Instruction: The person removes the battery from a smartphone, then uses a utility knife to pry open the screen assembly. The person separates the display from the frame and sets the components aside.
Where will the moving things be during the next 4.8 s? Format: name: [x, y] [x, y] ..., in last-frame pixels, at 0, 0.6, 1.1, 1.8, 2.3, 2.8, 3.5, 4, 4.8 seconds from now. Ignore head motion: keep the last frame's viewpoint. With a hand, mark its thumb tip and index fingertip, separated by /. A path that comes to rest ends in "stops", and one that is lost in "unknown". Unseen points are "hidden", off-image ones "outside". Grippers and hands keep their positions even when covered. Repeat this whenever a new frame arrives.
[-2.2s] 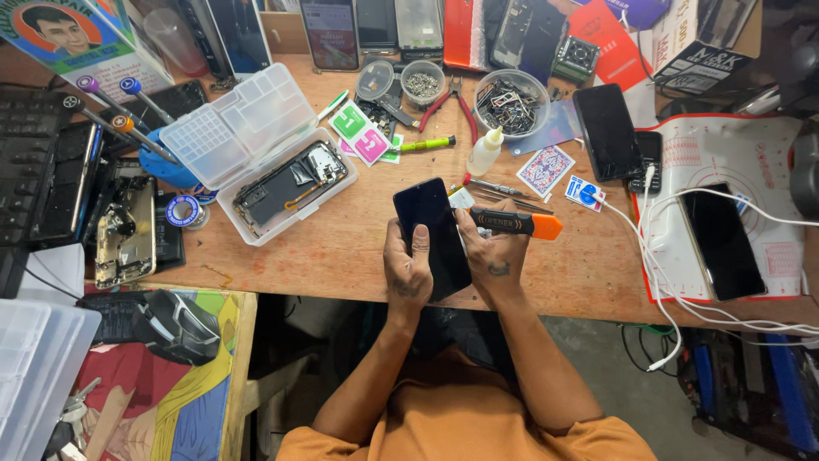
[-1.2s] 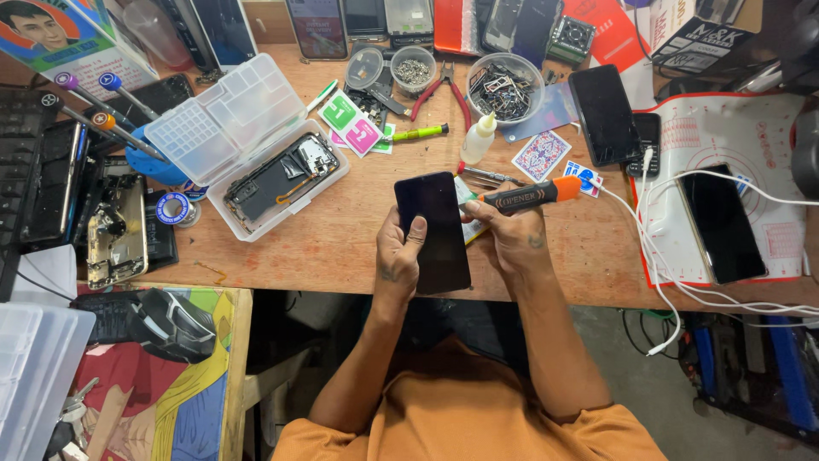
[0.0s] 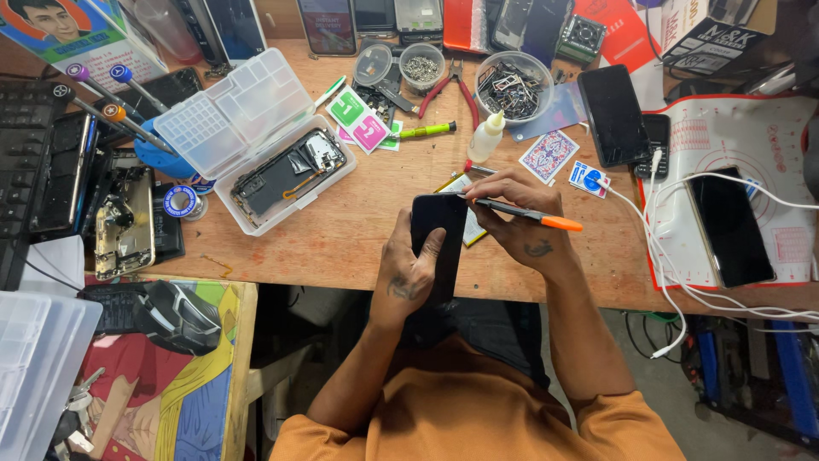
black smartphone: [436, 250] [436, 253] [432, 242] [409, 216] [385, 201] [415, 232] [428, 264] stops
black and orange opener knife: [525, 213] [528, 206] [516, 206] [474, 196] [506, 221] [528, 188] [548, 180] [522, 185] [521, 192]
left hand: [445, 225]/[430, 205] [443, 234]/[431, 212] [429, 233]/[424, 209] [389, 209]/[395, 186] [384, 215]/[356, 189] [332, 245]/[361, 211] [432, 228]/[441, 220] stops
right hand: [471, 206]/[471, 194] [473, 209]/[473, 194] [461, 224]/[465, 208] [470, 243]/[476, 226] [457, 235]/[461, 233] [482, 209]/[486, 201] [489, 203]/[485, 187] [477, 211]/[487, 190] [472, 209]/[483, 193]

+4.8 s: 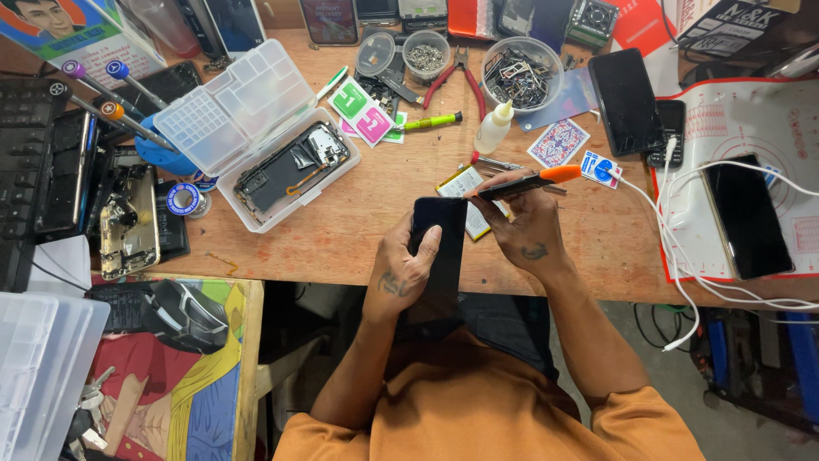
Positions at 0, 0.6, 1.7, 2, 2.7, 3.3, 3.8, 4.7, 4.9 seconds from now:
black smartphone: [435, 260] [435, 261] [440, 267] [438, 267] [428, 276] [416, 271] [415, 263] stops
black and orange opener knife: [525, 184] [525, 184] [521, 160] [521, 164] [506, 176] [435, 160] stops
small translucent squeeze bottle: [493, 129] [493, 129] [493, 129] [493, 129] [493, 129] [493, 129] [490, 139] [491, 180] [491, 180]
left hand: [439, 224]/[441, 216] [439, 227]/[441, 220] [449, 243]/[449, 235] [450, 243]/[453, 229] [435, 254]/[439, 251] [415, 231]/[424, 233] [416, 223]/[422, 228] stops
right hand: [474, 203]/[486, 185] [473, 203]/[486, 186] [483, 213]/[492, 196] [483, 216]/[493, 203] [487, 215]/[479, 194] [446, 190]/[452, 163] [478, 155]/[491, 122] [501, 189]/[498, 162] [505, 188]/[500, 163]

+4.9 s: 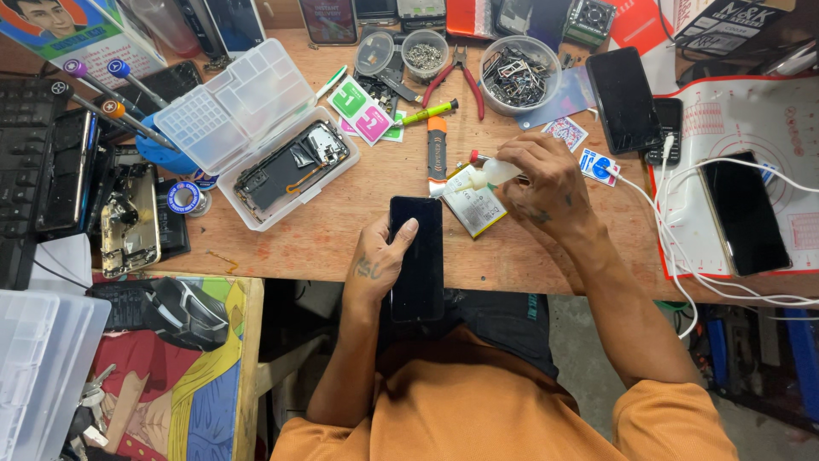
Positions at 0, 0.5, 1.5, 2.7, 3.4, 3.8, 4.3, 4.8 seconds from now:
black and orange opener knife: [436, 154] [436, 154] [431, 155] [498, 209] [495, 198] stops
small translucent squeeze bottle: [493, 174] [511, 115] [501, 123] stops
right hand: [507, 183]/[502, 157] [494, 134]/[515, 110] [437, 174]/[454, 149] [462, 220]/[455, 205] [462, 212]/[461, 196] stops

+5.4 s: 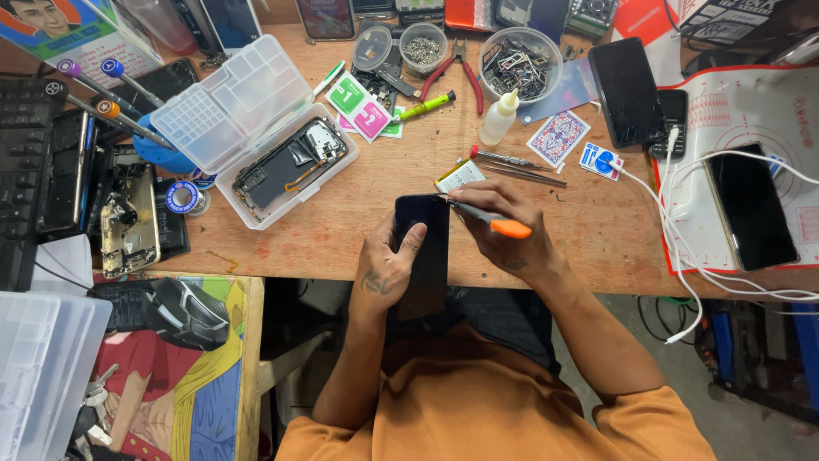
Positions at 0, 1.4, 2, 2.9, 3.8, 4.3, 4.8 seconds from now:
black smartphone: [421, 256] [414, 265] [408, 257] [401, 250] [404, 244] [404, 238] [407, 225]
black and orange opener knife: [488, 216] [458, 156] [459, 148] [483, 163] [484, 178] [484, 178] [488, 167]
left hand: [427, 221]/[428, 213] [417, 237]/[427, 225] [406, 221]/[418, 216] [395, 215]/[409, 212] [396, 203]/[411, 200] [396, 196]/[409, 190] [396, 194]/[407, 193]
right hand: [456, 212]/[454, 199] [453, 193]/[444, 192] [448, 188]/[450, 176] [454, 189]/[455, 196] [460, 184]/[468, 192] [460, 184]/[466, 190] [467, 170]/[463, 183]

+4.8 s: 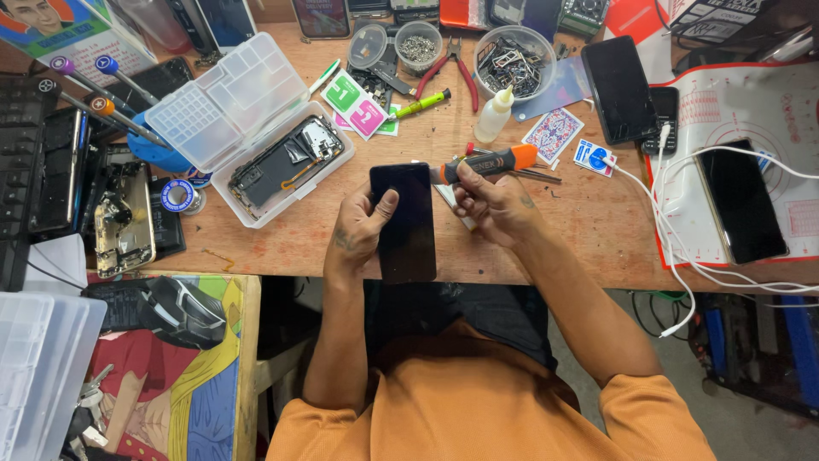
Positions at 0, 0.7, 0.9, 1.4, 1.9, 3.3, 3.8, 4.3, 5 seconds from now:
black smartphone: [404, 223] [383, 224] [384, 224] [386, 225] [384, 227] [383, 226] [385, 226] [386, 228] [395, 244]
black and orange opener knife: [485, 164] [437, 155] [437, 155] [437, 155] [437, 155] [437, 155] [437, 155] [448, 167] [461, 188]
small translucent squeeze bottle: [494, 115] [494, 115] [494, 115] [506, 138] [458, 191] [476, 228] [521, 113] [503, 119] [503, 119]
left hand: [394, 191]/[405, 191] [354, 186]/[372, 176] [356, 186]/[374, 177] [357, 187]/[375, 180] [355, 189]/[375, 181] [355, 188]/[373, 179] [359, 188]/[374, 176] [365, 190]/[379, 178] [384, 200]/[402, 193]
right hand: [465, 168]/[461, 180] [508, 135]/[538, 94] [496, 152]/[519, 81] [492, 164]/[508, 113] [453, 211]/[448, 174] [473, 244]/[467, 207] [514, 133]/[532, 93] [498, 135]/[530, 80] [466, 190]/[447, 177]

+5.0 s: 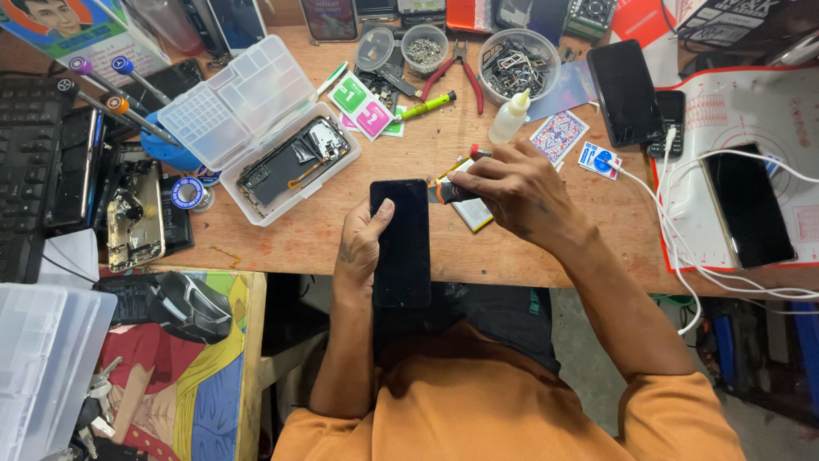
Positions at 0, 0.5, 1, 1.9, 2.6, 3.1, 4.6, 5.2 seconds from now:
black smartphone: [401, 243] [402, 240] [403, 237] [402, 223] [405, 217] [419, 195] [421, 188] [422, 189]
black and orange opener knife: [466, 188] [470, 194] [470, 197] [472, 200] [472, 201] [486, 191] [489, 200] [479, 207]
left hand: [390, 200]/[408, 193] [396, 195]/[414, 192] [396, 191]/[414, 189] [394, 177]/[411, 173] [399, 168]/[411, 171] [429, 169]/[394, 150] [433, 188]/[399, 158] [439, 188]/[400, 160]
right hand: [471, 191]/[453, 177] [459, 218]/[451, 182] [460, 222]/[454, 185] [452, 221]/[451, 187] [452, 218]/[457, 191] [461, 201]/[476, 167] [480, 221]/[484, 185] [459, 222]/[468, 196]

